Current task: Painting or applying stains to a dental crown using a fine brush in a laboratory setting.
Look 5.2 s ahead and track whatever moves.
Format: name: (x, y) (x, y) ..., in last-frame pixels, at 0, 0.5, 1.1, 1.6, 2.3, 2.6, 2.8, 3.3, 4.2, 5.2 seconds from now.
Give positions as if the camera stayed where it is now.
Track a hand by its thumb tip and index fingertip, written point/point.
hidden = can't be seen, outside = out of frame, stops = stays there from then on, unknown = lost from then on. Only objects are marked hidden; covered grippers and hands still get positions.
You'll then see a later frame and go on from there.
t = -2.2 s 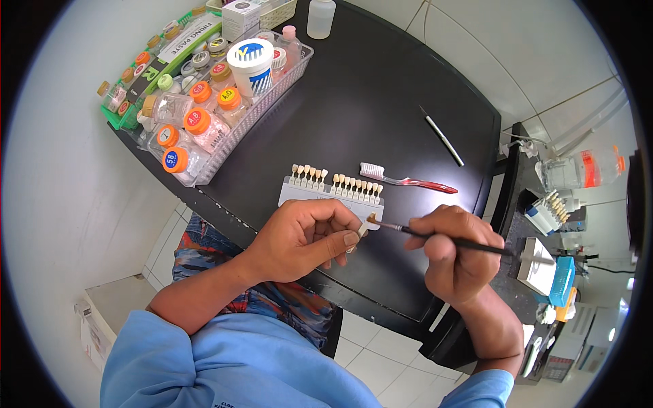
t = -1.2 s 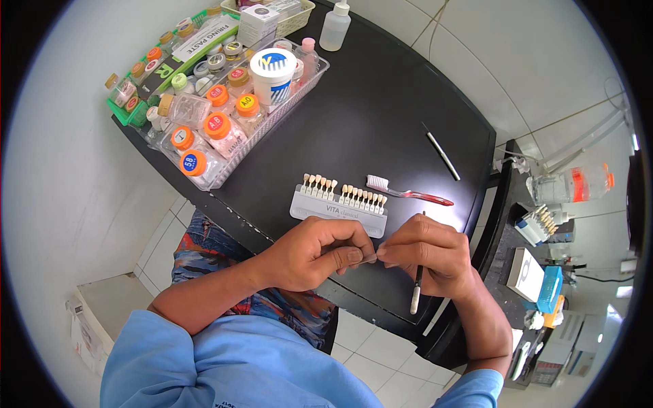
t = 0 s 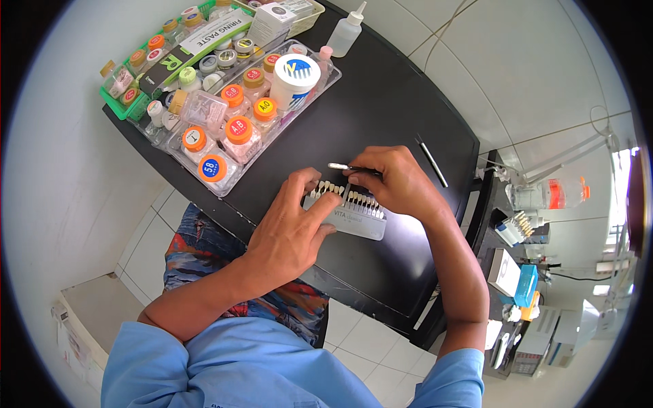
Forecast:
fine black-handled brush: (367, 171) (362, 167) (362, 169) (363, 163) (354, 167) (354, 170) (354, 173) (359, 177) (356, 170) (355, 168)
left hand: (327, 230)/(334, 203) (323, 227)/(323, 198) (326, 227)/(327, 206) (324, 229)/(329, 213) stops
right hand: (353, 179)/(349, 170) (350, 177)/(348, 166) (351, 180)/(350, 169) (352, 174)/(350, 163) (349, 179)/(346, 173) (348, 184)/(347, 176) (349, 182)/(342, 178) (352, 188)/(345, 182) (354, 193)/(354, 188) (360, 187)/(353, 188)

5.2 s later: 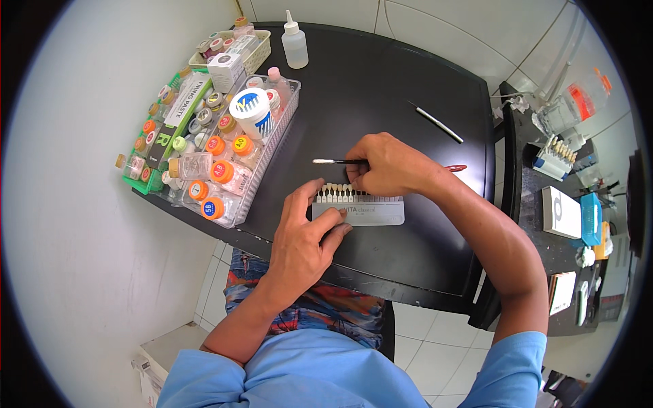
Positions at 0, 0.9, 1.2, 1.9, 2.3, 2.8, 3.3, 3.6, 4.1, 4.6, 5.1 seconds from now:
fine black-handled brush: (357, 161) (376, 113) (400, 155) (428, 243) (437, 234) (440, 235) (439, 222) (437, 206) (437, 211) (426, 211) (429, 213)
tooth shade tab: hidden (355, 148) (354, 201) (384, 232) (385, 222) (388, 223) (389, 223) (386, 220) (389, 227) (391, 230) (389, 233)
right hand: (367, 178)/(364, 181) (368, 132)/(372, 133) (369, 173)/(377, 173) (408, 220)/(389, 207) (397, 216)/(392, 205) (396, 219)/(394, 206) (394, 223)/(393, 213) (396, 204)/(393, 202) (392, 214)/(396, 219) (392, 216)/(398, 222) (391, 218)/(395, 227)

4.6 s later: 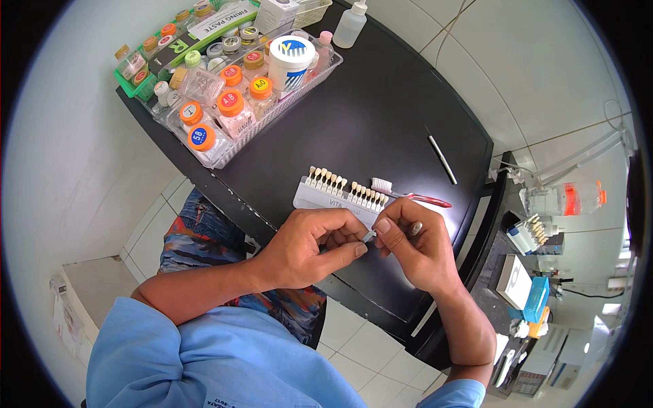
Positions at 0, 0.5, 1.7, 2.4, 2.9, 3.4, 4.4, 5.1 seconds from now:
fine black-handled brush: (411, 231) (413, 233) (415, 227) (436, 201) (448, 206) (446, 254) (444, 257) (449, 252)
tooth shade tab: (370, 236) (368, 238) (368, 232) (365, 220) (359, 214) (357, 215) (358, 222) (361, 224)
left hand: (359, 251)/(363, 244) (358, 249)/(360, 246) (359, 250)/(360, 243) (357, 242)/(358, 229) (355, 233)/(357, 219) (356, 235)/(359, 219) (355, 243)/(363, 212) (351, 244)/(369, 201)
right hand: (378, 223)/(379, 230) (376, 224)/(375, 234) (374, 217)/(374, 229) (427, 185)/(405, 186) (456, 202)/(440, 200) (399, 241)/(400, 233) (409, 235)/(407, 230) (417, 229)/(421, 224)

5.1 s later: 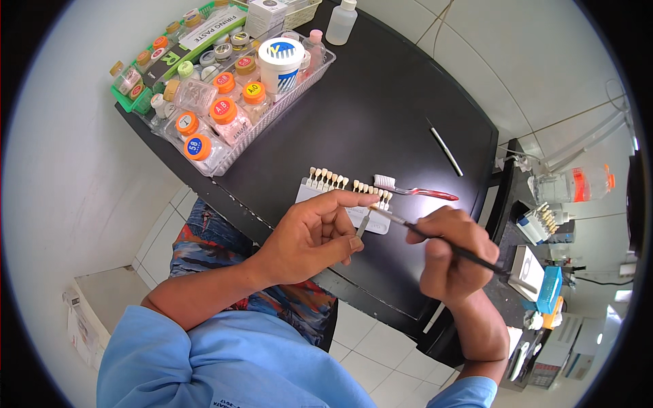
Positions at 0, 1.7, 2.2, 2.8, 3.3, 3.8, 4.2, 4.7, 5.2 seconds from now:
fine black-handled brush: (454, 248) (456, 236) (468, 230) (432, 248) (424, 239) (418, 229) (473, 215) (463, 236) (460, 230)
left hand: (356, 244)/(372, 199) (344, 223)/(368, 187) (340, 224)/(370, 190) (339, 232)/(374, 206) (351, 242)/(375, 232) (359, 249)/(365, 235) (357, 238)/(362, 226) stops
right hand: (420, 226)/(424, 220) (438, 238)/(430, 217) (446, 227)/(443, 211) (407, 221)/(399, 205) (390, 221)/(386, 213) (397, 219)/(384, 200) (490, 221)/(454, 201) (441, 242)/(445, 222) (419, 229)/(434, 220)

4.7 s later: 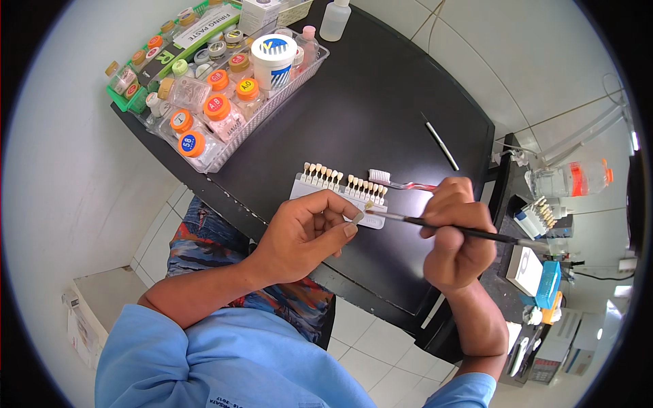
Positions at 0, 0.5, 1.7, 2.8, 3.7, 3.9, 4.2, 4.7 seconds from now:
fine black-handled brush: (459, 230) (455, 223) (475, 221) (410, 221) (406, 214) stops
right hand: (437, 236)/(440, 216) (414, 223)/(429, 214) (460, 221)/(458, 203) (395, 219)/(374, 205) (383, 220)/(380, 210) (379, 219)/(379, 211) (379, 225)/(374, 213) (377, 230)/(372, 218)

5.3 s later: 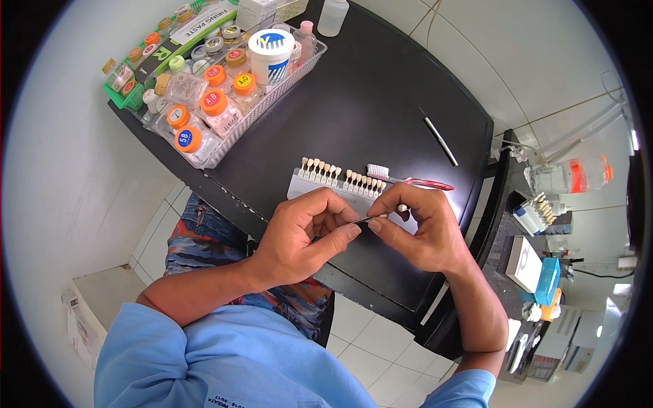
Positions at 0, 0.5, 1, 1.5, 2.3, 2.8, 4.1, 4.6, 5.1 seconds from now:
fine black-handled brush: (405, 211) (403, 214) (402, 218) (403, 222) (407, 210) (426, 196) (372, 156) (366, 157) (364, 154)
tooth shade tab: (368, 219) (368, 223) (367, 225) (368, 227) (365, 216) (376, 213) (348, 180) stops
left hand: (353, 233)/(353, 222) (353, 236)/(353, 227) (356, 240)/(354, 231) (356, 238)/(357, 233) (351, 226)/(351, 222) (342, 243)/(337, 212) (314, 211)/(317, 168) (315, 211)/(315, 177) (317, 219)/(326, 199)
right hand: (377, 224)/(377, 214) (378, 230)/(378, 217) (381, 232)/(380, 222) (382, 234)/(382, 225) (374, 229)/(376, 211) (391, 207)/(390, 200) (361, 165)/(362, 158) (361, 167)/(360, 159) (355, 170)/(359, 158)

